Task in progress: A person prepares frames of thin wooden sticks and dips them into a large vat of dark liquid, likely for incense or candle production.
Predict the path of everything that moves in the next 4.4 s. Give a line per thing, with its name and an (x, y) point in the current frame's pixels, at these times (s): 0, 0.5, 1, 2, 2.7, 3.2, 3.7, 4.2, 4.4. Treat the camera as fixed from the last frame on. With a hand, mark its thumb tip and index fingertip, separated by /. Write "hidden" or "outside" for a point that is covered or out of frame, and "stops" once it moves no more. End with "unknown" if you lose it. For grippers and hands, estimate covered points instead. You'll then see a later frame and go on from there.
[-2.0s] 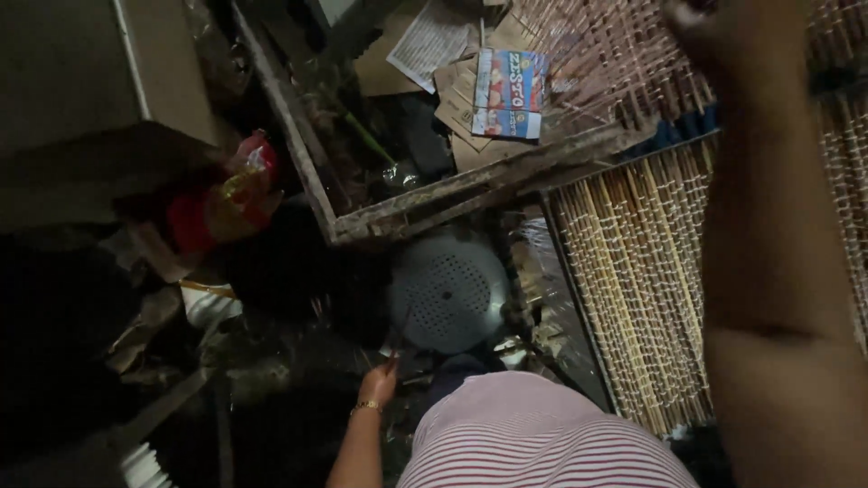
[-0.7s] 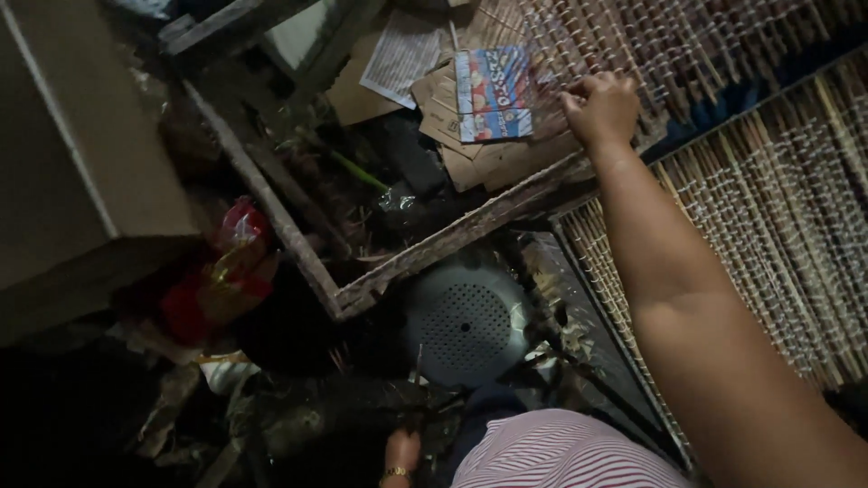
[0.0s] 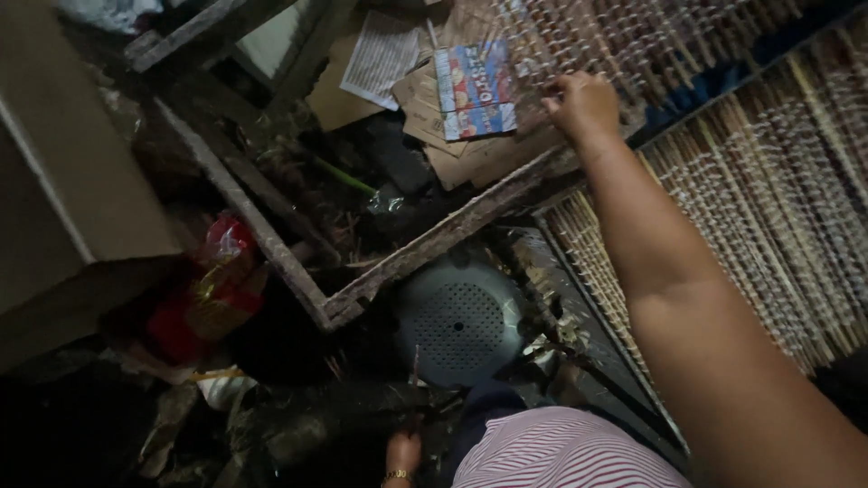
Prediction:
single reddish wooden stick: (412, 389) (442, 401) (555, 362) hidden outside outside outside outside outside
left hand: (421, 421)/(421, 430) (449, 397)/(449, 399) (574, 368)/(556, 348) (604, 380)/(593, 374) outside outside outside outside outside
right hand: (544, 103)/(551, 89) (776, 247)/(773, 242) outside unknown

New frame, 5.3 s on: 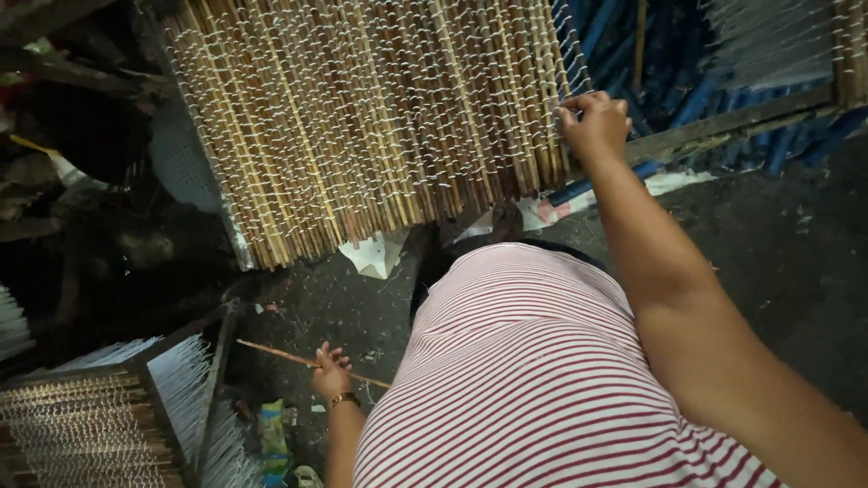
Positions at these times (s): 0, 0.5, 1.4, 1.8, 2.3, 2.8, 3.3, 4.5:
single reddish wooden stick: (315, 363) (317, 381) (116, 304) (311, 348) (760, 449) outside outside outside
bunch of three sticks with hanging wicks: (559, 54) (561, 32) (654, 2) outside outside outside outside outside
left hand: (318, 349)/(329, 342) (318, 367)/(330, 359) (20, 312)/(43, 271) (302, 124)/(323, 100) (666, 403)/(758, 422) outside outside outside
right hand: (559, 110)/(563, 109) (570, 104)/(577, 103) (667, 91)/(681, 91) (831, 229)/(867, 217) outside outside outside outside

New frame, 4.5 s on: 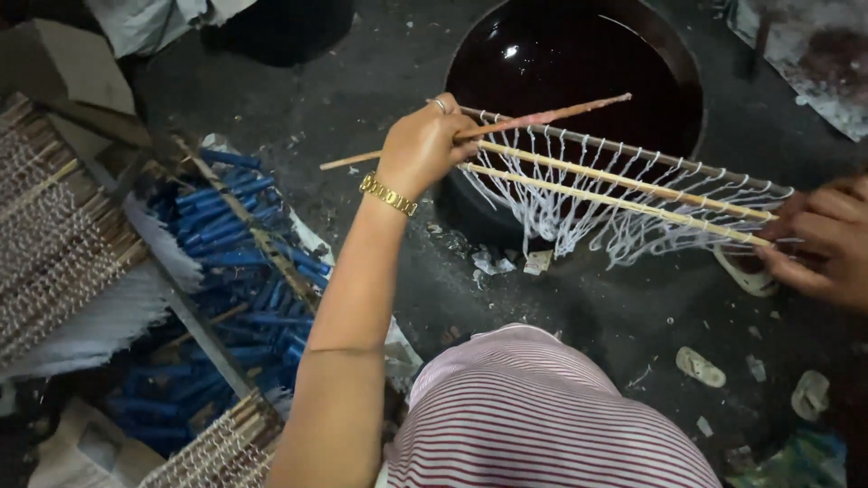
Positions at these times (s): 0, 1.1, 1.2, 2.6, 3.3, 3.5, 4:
single reddish wooden stick: (477, 131) (447, 131) (466, 104) (406, 195) (402, 326) (405, 321) (413, 334)
bunch of three sticks with hanging wicks: (617, 179) (590, 160) (605, 156) (664, 1) (534, 132) (541, 110) (562, 70)
left hand: (473, 147)/(468, 140) (443, 139)/(439, 137) (460, 127)/(462, 102) (422, 202)/(417, 216) (415, 333)/(409, 352) (419, 329)/(413, 345) (424, 338)/(420, 353)

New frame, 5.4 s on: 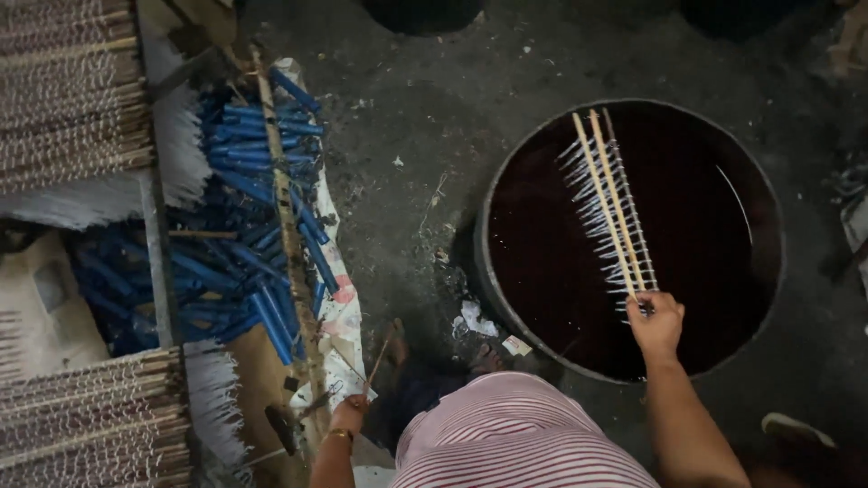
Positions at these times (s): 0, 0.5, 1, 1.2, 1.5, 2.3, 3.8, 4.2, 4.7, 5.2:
single reddish wooden stick: (369, 380) (354, 394) (346, 392) (352, 393) (349, 375) (342, 334) (361, 376) (358, 383) (357, 363) (403, 287)
bunch of three sticks with hanging wicks: (613, 206) (612, 202) (625, 218) (628, 218) (639, 200) (636, 230) (629, 213) (635, 215) (637, 211) (646, 227)
left hand: (368, 398)/(369, 396) (356, 409)/(356, 407) (347, 409)/(347, 413) (354, 404)/(352, 403) (366, 394)/(367, 403) (338, 348)/(341, 350) (362, 393)/(356, 394) (359, 400)/(352, 403) (357, 375)/(359, 384) (398, 299)/(409, 290)
right hand: (630, 298)/(637, 295) (621, 296)/(628, 293) (631, 310)/(635, 307) (632, 308)/(638, 305) (635, 287)/(644, 285) (618, 309)/(627, 309) (632, 301)/(637, 300) (636, 302)/(642, 302) (639, 302)/(644, 304) (654, 309)/(669, 309)

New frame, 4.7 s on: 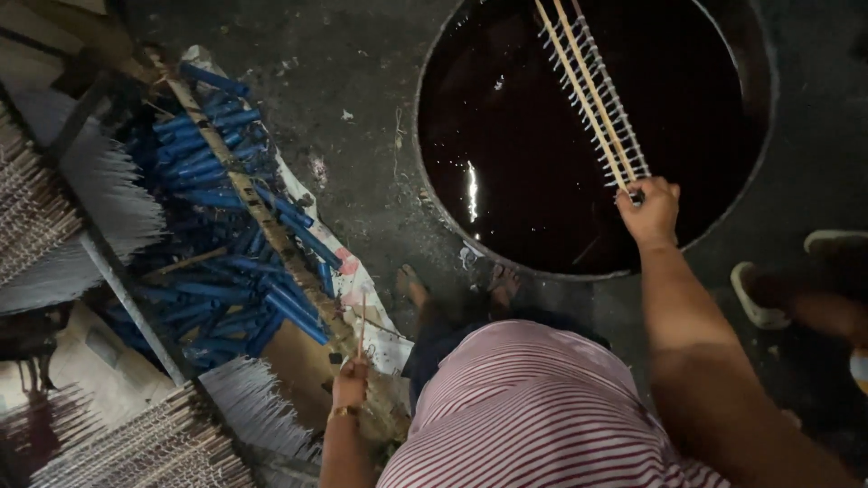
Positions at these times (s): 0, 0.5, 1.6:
single reddish wooden stick: (361, 346) (368, 266) outside
bunch of three sticks with hanging wicks: (594, 89) (605, 106) (624, 59)
left hand: (363, 357)/(371, 363) (367, 280)/(376, 266) outside
right hand: (622, 191)/(628, 191) (636, 197)/(652, 191) (745, 224)/(764, 204)

